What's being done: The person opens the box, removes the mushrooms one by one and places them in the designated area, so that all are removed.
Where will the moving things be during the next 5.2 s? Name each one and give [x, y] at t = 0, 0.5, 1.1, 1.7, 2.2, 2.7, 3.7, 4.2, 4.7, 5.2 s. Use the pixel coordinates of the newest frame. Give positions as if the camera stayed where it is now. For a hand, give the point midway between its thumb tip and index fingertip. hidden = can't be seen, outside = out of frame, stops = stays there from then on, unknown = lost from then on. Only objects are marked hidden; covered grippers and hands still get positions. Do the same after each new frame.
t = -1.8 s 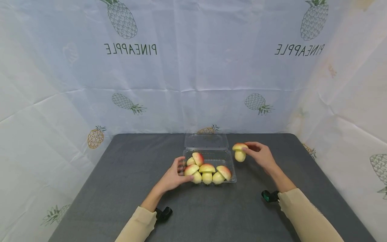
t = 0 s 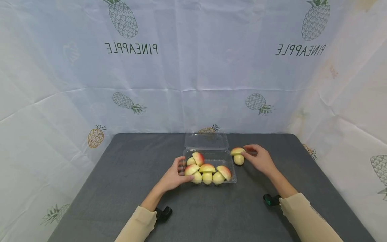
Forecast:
yellow and red toy mushroom: [221, 175] [221, 175] [221, 175] [221, 175] [221, 175] [221, 175] [221, 174] [222, 172] [224, 169] [227, 165]
right hand: [244, 151] [242, 153] [235, 156] [228, 164] [225, 168] [223, 170] [222, 172] [223, 168] [226, 165] [229, 161]

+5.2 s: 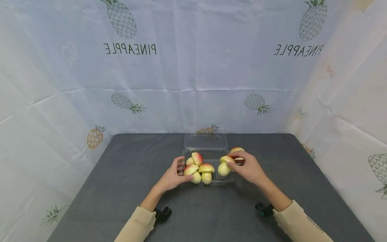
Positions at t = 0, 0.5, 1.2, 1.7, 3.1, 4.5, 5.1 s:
yellow and red toy mushroom: [226, 165] [231, 162] [242, 154] [249, 152] [251, 156] stops
right hand: [228, 161] [234, 158] [246, 150] [253, 147] [253, 151] stops

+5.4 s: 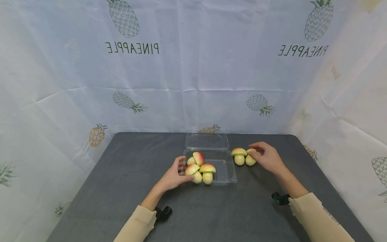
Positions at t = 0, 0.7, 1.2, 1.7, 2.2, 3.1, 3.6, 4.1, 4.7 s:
right hand: [250, 151] [243, 154] [237, 157] [233, 159] [228, 162] [219, 166] [214, 166] [211, 166] [208, 166]

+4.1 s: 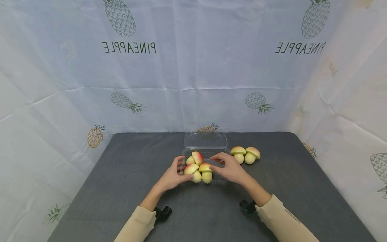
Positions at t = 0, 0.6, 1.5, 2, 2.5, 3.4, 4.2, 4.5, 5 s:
yellow and red toy mushroom: [207, 173] [207, 173] [207, 172] [208, 170] [211, 168] [217, 165] [226, 162] [230, 163] [238, 164]
right hand: [210, 165] [206, 165] [204, 167] [205, 165] [209, 163] [215, 160] [226, 157] [231, 158] [239, 159]

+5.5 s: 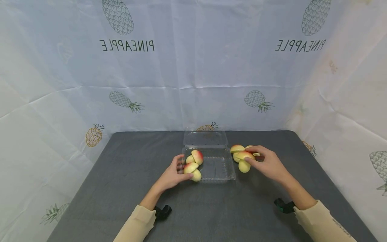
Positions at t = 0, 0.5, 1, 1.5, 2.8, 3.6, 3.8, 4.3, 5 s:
yellow and red toy mushroom: [245, 161] [250, 160] [256, 158] [261, 155] [265, 153] [266, 156] stops
right hand: [246, 156] [252, 154] [260, 152] [265, 147] [271, 147] [270, 149] [269, 150] [271, 150] [271, 146]

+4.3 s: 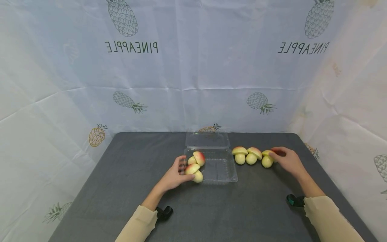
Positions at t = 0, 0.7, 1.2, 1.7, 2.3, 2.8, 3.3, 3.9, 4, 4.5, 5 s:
right hand: [273, 152] [273, 148] [265, 148] [254, 150] [244, 153] [236, 155] [226, 157] [215, 161] [213, 162] [207, 164] [202, 164]

